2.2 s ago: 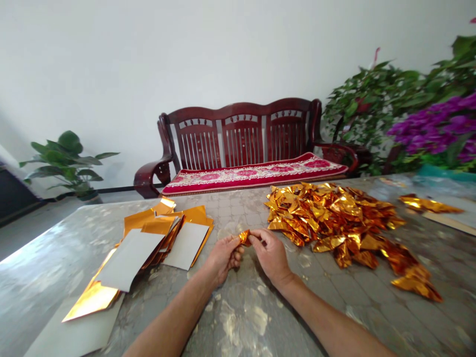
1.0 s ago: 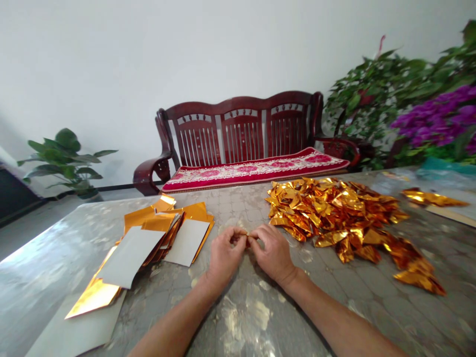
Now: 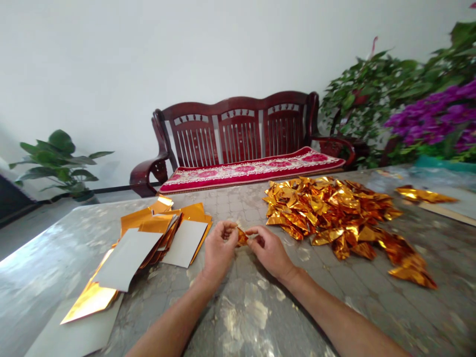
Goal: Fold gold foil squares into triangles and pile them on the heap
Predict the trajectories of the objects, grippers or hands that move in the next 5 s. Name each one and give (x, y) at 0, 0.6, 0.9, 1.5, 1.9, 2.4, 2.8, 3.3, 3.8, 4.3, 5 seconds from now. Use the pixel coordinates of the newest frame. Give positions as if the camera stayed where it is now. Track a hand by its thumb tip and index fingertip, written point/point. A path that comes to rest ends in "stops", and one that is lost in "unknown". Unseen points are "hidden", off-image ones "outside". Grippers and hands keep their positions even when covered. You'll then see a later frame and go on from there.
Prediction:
folded gold foil triangle: (242, 237) (242, 238) (245, 233) (246, 233) (245, 233) (243, 230) (256, 221) (345, 189) hidden hidden hidden
left hand: (237, 231)/(237, 229) (236, 228)/(237, 225) (220, 234)/(232, 227) (242, 233)/(243, 234) (243, 234)/(244, 234) (243, 244)/(248, 244) (245, 245)/(251, 241) (245, 244)/(251, 243) (241, 242)/(247, 238) (195, 234)/(190, 230) (188, 231)/(190, 232)
right hand: (250, 240)/(246, 234) (247, 243)/(243, 232) (251, 235)/(250, 224) (254, 234)/(254, 229) (251, 235)/(249, 233) (251, 233)/(249, 230) (266, 229)/(262, 216) (344, 197)/(350, 190) (278, 221)/(270, 216) (268, 231)/(261, 229) (269, 231)/(261, 231)

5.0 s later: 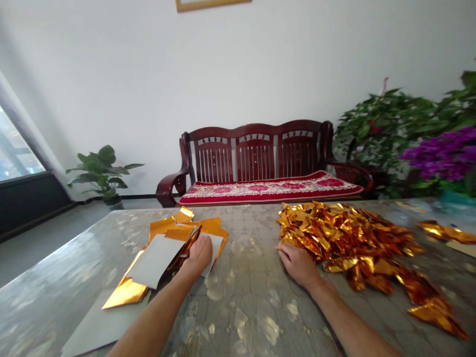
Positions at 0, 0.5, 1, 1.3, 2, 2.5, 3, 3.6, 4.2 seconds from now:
gold foil sheet with gray back: (207, 253) (209, 252) (217, 253) (252, 271) (246, 274) (252, 257) (259, 251) stops
left hand: (206, 243)/(207, 244) (205, 242)/(206, 241) (219, 243)/(220, 245) (252, 263)/(254, 266) (240, 266)/(244, 268) (249, 280)/(253, 278) (252, 273)/(253, 274) (250, 265)/(248, 272) (250, 267)/(248, 272)
right hand: (282, 252)/(274, 251) (282, 252)/(274, 251) (282, 252)/(274, 251) (277, 263)/(262, 244) (263, 280)/(261, 280) (268, 272)/(272, 272) (267, 267)/(273, 270) (267, 265)/(270, 271) (273, 266)/(272, 270)

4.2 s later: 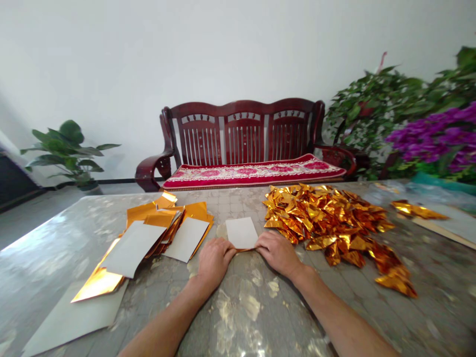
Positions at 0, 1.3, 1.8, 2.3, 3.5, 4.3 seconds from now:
left hand: (235, 249)/(233, 254) (231, 245)/(226, 253) (230, 245)/(226, 252) (230, 246)/(226, 251) (227, 244)/(223, 249) (248, 268)/(249, 250)

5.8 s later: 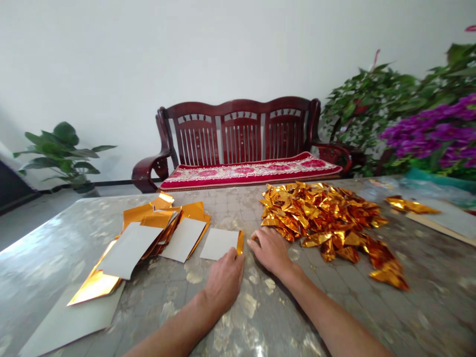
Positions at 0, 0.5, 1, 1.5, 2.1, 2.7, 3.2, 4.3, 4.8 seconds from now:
gold foil sheet with gray back: (222, 244) (230, 270) (232, 282) (238, 261) (242, 235) stops
left hand: (241, 263)/(242, 267) (234, 247)/(233, 235) (233, 253)/(229, 251) (231, 242)/(230, 233) (233, 253)/(241, 238) (234, 248)/(235, 251) (232, 244)/(232, 251) (232, 244)/(225, 250) (232, 245)/(226, 250)
right hand: (250, 240)/(254, 241) (242, 252)/(245, 246) (241, 255)/(245, 250) (247, 245)/(248, 248) (254, 236)/(251, 240) (248, 251)/(249, 248) (249, 241)/(251, 246) (250, 242)/(253, 244) (253, 242)/(255, 245)

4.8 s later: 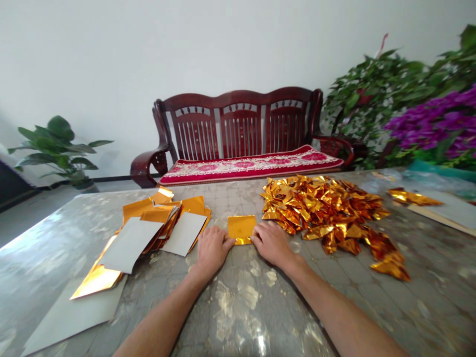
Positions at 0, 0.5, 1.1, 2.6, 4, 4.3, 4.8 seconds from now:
gold foil sheet with gray back: (242, 229) (242, 229) (240, 231) (234, 270) (242, 232) stops
left hand: (233, 239)/(227, 244) (236, 241)/(240, 236) (236, 255)/(239, 255) (233, 249)/(230, 242) (237, 243)/(236, 249) (236, 242)/(235, 249) (233, 237)/(228, 244)
right hand: (254, 235)/(256, 238) (253, 237)/(253, 229) (256, 234)/(256, 226) (244, 251)/(246, 246) (249, 243)/(248, 245) (249, 242)/(248, 244) (252, 238)/(248, 239)

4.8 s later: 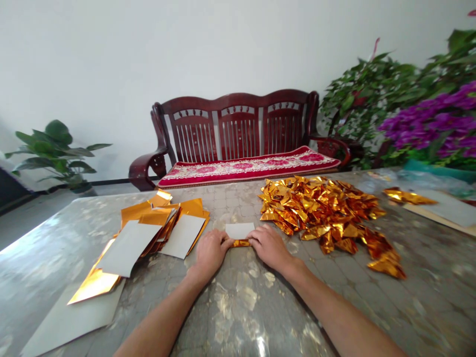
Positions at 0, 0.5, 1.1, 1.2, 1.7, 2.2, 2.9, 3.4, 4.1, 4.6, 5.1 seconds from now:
gold foil sheet with gray back: (239, 234) (239, 235) (239, 235) (239, 234) (240, 235) (245, 237) (252, 253) (245, 258) (241, 254) (243, 246) (244, 246)
left hand: (232, 239)/(226, 246) (232, 238)/(225, 245) (233, 240)/(234, 235) (235, 244)/(238, 245) (232, 258)/(236, 253) (232, 252)/(230, 242) (241, 256)/(243, 236) (240, 250)/(238, 247) (233, 244)/(235, 234) (243, 260)/(242, 246) (241, 263)/(241, 249)
right hand: (250, 239)/(247, 241) (251, 239)/(250, 241) (247, 240)/(244, 240) (244, 245)/(239, 246) (252, 245)/(250, 250) (254, 247)/(257, 255) (261, 239)/(245, 235) (251, 242)/(245, 237) (251, 243)/(248, 244) (250, 249)/(248, 239) (261, 250)/(258, 251)

